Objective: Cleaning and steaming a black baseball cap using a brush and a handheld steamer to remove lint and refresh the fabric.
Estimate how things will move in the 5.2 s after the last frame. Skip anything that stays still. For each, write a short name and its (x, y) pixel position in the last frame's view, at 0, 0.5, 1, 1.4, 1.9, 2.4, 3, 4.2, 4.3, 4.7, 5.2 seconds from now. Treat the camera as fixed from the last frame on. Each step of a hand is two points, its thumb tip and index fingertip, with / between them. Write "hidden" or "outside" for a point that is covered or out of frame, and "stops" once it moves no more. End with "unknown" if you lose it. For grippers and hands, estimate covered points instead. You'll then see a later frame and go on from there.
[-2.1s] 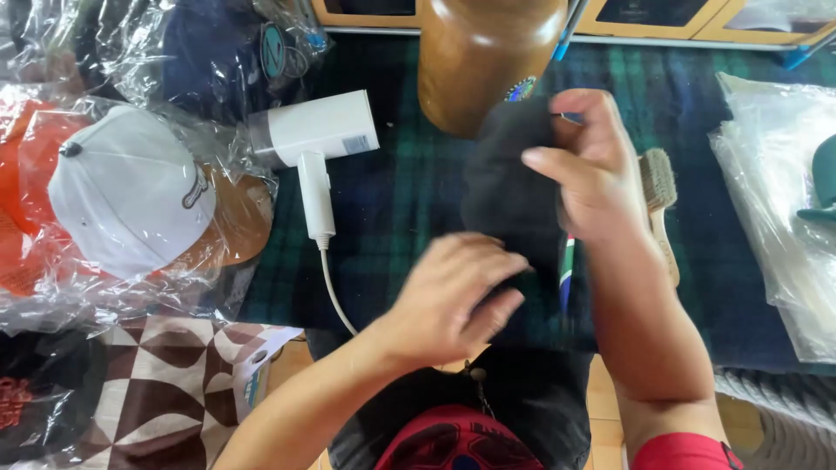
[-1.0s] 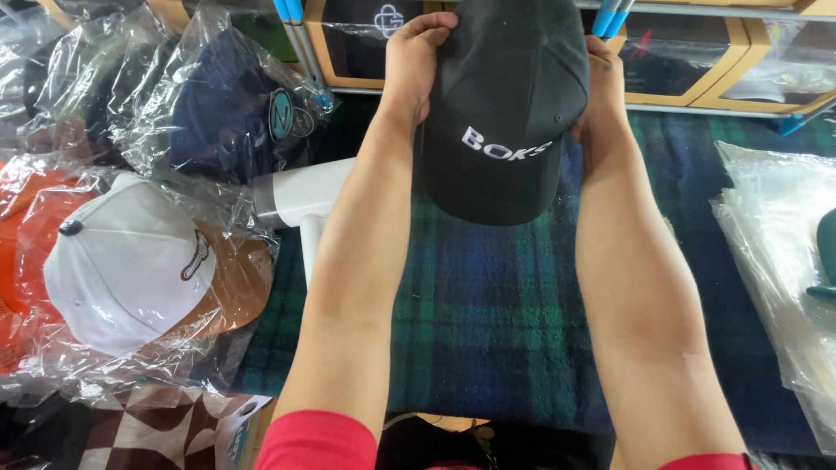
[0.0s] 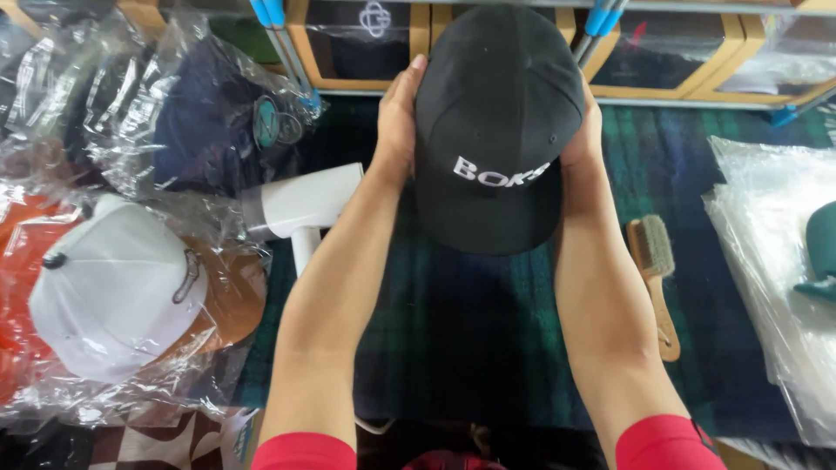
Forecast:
black BOKS baseball cap: (496, 131) (507, 210) (496, 314) (500, 331) (495, 337) (487, 336) (491, 338) (497, 338) (497, 338) (498, 331) (504, 342)
wooden bristle brush: (656, 281) (656, 281) (656, 281) (656, 281) (656, 281) (656, 281) (656, 281) (647, 274) (654, 269) (651, 264) (633, 221)
left hand: (421, 61)/(434, 77) (414, 153)/(433, 140) (408, 267)/(427, 245) (400, 293)/(402, 260) (420, 363)/(401, 301) (454, 256)/(472, 223) (423, 261)/(444, 236) (386, 244)/(389, 244) (385, 283)/(383, 295) (439, 414)/(421, 351) (424, 394)/(420, 368)
right hand: (559, 78)/(560, 83) (579, 163)/(583, 150) (570, 262)/(574, 234) (607, 288)/(578, 271) (534, 218)/(534, 192) (540, 297)/(550, 213) (576, 252)/(556, 260) (621, 307)/(666, 277) (638, 322)/(670, 303) (692, 392)/(685, 335) (675, 308)/(649, 258)

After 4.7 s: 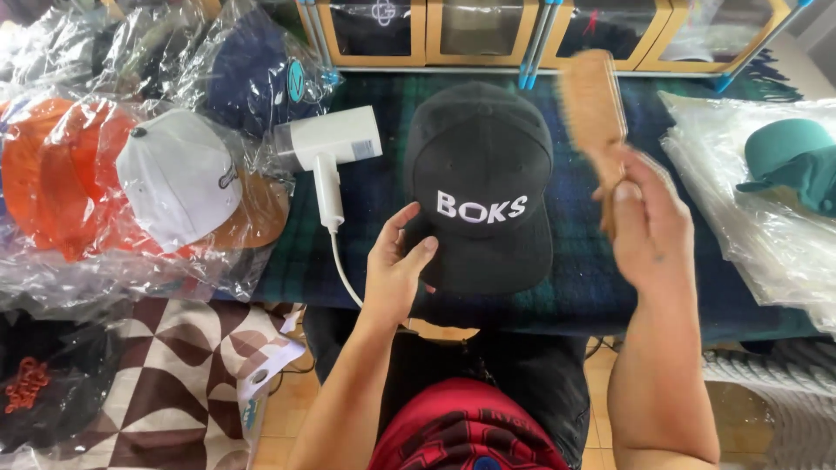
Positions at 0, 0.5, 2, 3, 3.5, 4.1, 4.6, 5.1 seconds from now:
wooden bristle brush: (600, 137) (581, 105) (560, 118) (555, 92) (562, 149) (571, 154) (618, 79) (479, 30)
left hand: (432, 240)/(418, 206) (419, 223)/(416, 207) (440, 108)/(450, 111) (444, 96)/(446, 114) (439, 100)/(440, 118) (437, 104)/(434, 116) (373, 76)/(392, 96) (492, 63)/(489, 48)
right hand: (626, 188)/(617, 150) (603, 119)/(586, 101) (578, 151)/(568, 138) (585, 123)/(577, 105) (574, 177)/(561, 165) (582, 178)/(577, 164) (625, 101)/(614, 109) (503, 115)/(518, 67)

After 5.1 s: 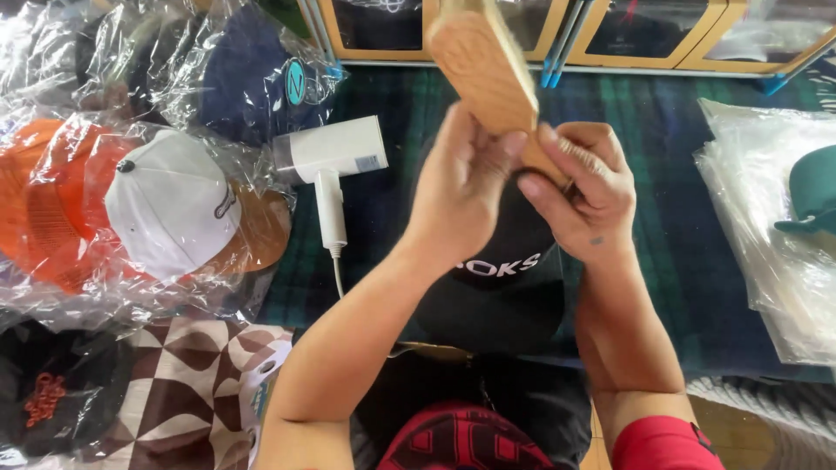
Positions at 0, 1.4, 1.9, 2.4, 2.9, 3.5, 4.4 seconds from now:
black BOKS baseball cap: (494, 272) (499, 203) (503, 238) (498, 234) (495, 238) (490, 234) (490, 231)
wooden bristle brush: (503, 98) (530, 241) (476, 190) (396, 212) (463, 143) (390, 212) (454, 98)
left hand: (517, 136)/(513, 113) (479, 263)/(538, 223) (451, 234)/(454, 192) (388, 236)/(382, 206) (446, 178)/(444, 144) (384, 234)/(384, 214) (433, 114)/(425, 123)
right hand: (525, 178)/(547, 132) (528, 119)/(527, 142) (527, 142)/(527, 164) (525, 144)/(523, 167) (525, 145)/(523, 168) (528, 136)/(523, 159) (533, 135)/(527, 159)

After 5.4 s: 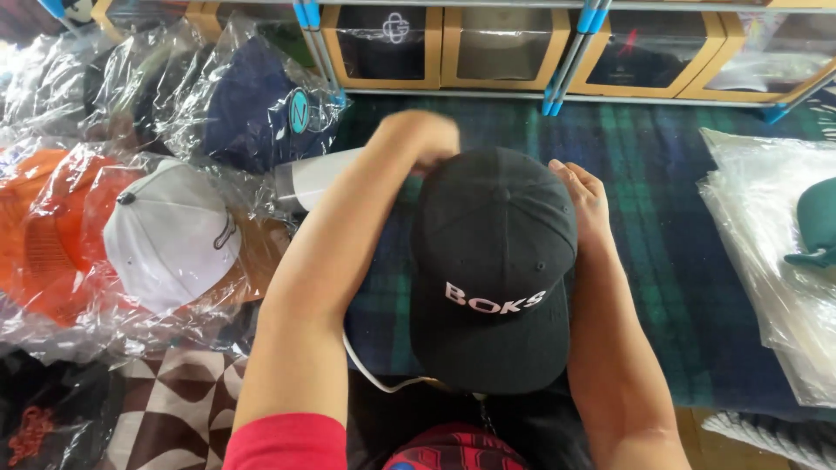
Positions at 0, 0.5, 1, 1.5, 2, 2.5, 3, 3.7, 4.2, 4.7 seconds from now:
black BOKS baseball cap: (494, 268) (492, 269) (492, 267) (492, 271) (468, 264) (468, 264) (485, 276) (491, 273) (491, 272) (491, 263)
wooden bristle brush: (457, 140) (459, 142) (446, 149) (393, 244) (368, 253) (439, 272) (518, 246) (598, 220) (598, 234) (641, 233)
left hand: (444, 175)/(443, 175) (444, 157)/(429, 165) (423, 166)/(428, 152) (387, 285)/(375, 246) (431, 286)/(432, 280) (350, 164)/(365, 176) (445, 167)/(460, 167) (429, 161)/(449, 191) (403, 189)/(409, 192) (428, 329)/(402, 285)
right hand: (553, 163)/(556, 192) (558, 167)/(537, 176) (551, 174)/(530, 185) (541, 179)/(532, 198) (433, 353)/(443, 285) (504, 293)/(464, 263) (590, 203)/(564, 194) (622, 261)/(616, 240) (616, 281)/(614, 254) (664, 278)/(674, 252)

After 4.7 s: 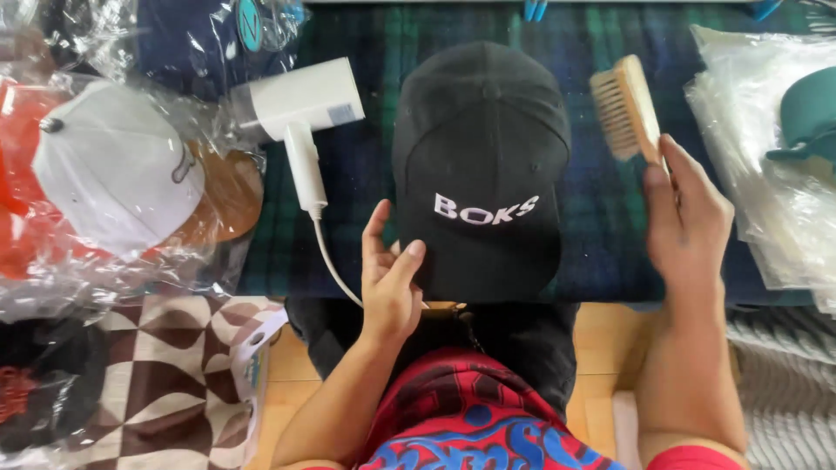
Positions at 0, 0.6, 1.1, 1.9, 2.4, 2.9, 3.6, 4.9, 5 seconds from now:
wooden bristle brush: (635, 124) (524, 264) (514, 293) (560, 258) (472, 241) (540, 238) (589, 109) (545, 68) (555, 55)
left hand: (417, 245)/(386, 205) (413, 290)/(444, 253) (422, 289)/(434, 289) (432, 286)/(433, 265) (390, 56)/(410, 50) (425, 43)/(422, 76) (416, 42)/(438, 67) (419, 54)/(445, 81) (413, 58)/(435, 79)
right hand: (657, 169)/(667, 143) (559, 279)/(560, 255) (552, 310)/(551, 287) (598, 286)/(603, 269) (507, 245)/(524, 239) (570, 246)/(568, 215) (619, 139)/(617, 176) (593, 112)/(578, 77) (584, 85)/(570, 80)

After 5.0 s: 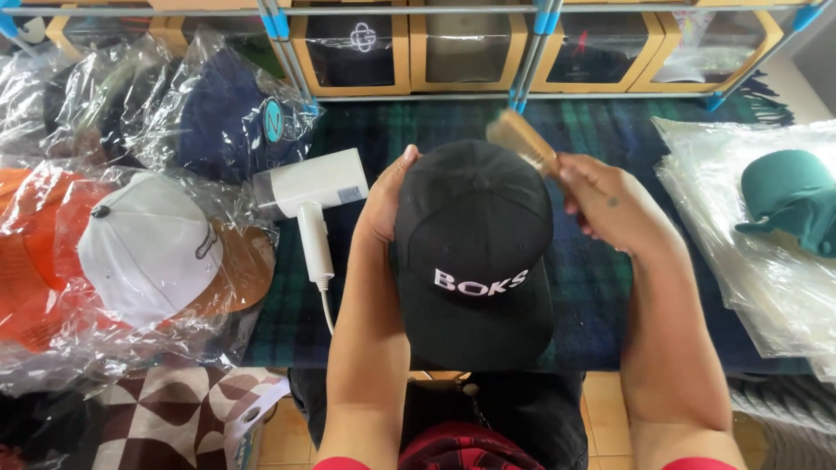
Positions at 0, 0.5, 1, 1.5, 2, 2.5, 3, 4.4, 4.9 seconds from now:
black BOKS baseball cap: (474, 253) (475, 247) (474, 254) (487, 278) (480, 252) (484, 253) (483, 251) (481, 248) (475, 251)
wooden bristle brush: (533, 149) (517, 136) (566, 211) (518, 92) (470, 158) (485, 115) (503, 134) (493, 127) (390, 134)
left hand: (413, 152)/(432, 168) (428, 138)/(454, 164) (419, 156)/(435, 170) (551, 171)/(548, 116) (441, 178)/(438, 155) (472, 128)/(445, 144) (499, 140)/(487, 131) (470, 120)/(449, 133) (384, 150)/(374, 152)
right hand: (560, 173)/(548, 168) (558, 156)/(537, 149) (580, 249)/(567, 240) (522, 181)/(557, 147) (533, 147)/(519, 141) (529, 157)/(514, 163) (526, 157)/(512, 168) (511, 149)/(502, 155) (494, 165)/(485, 172)

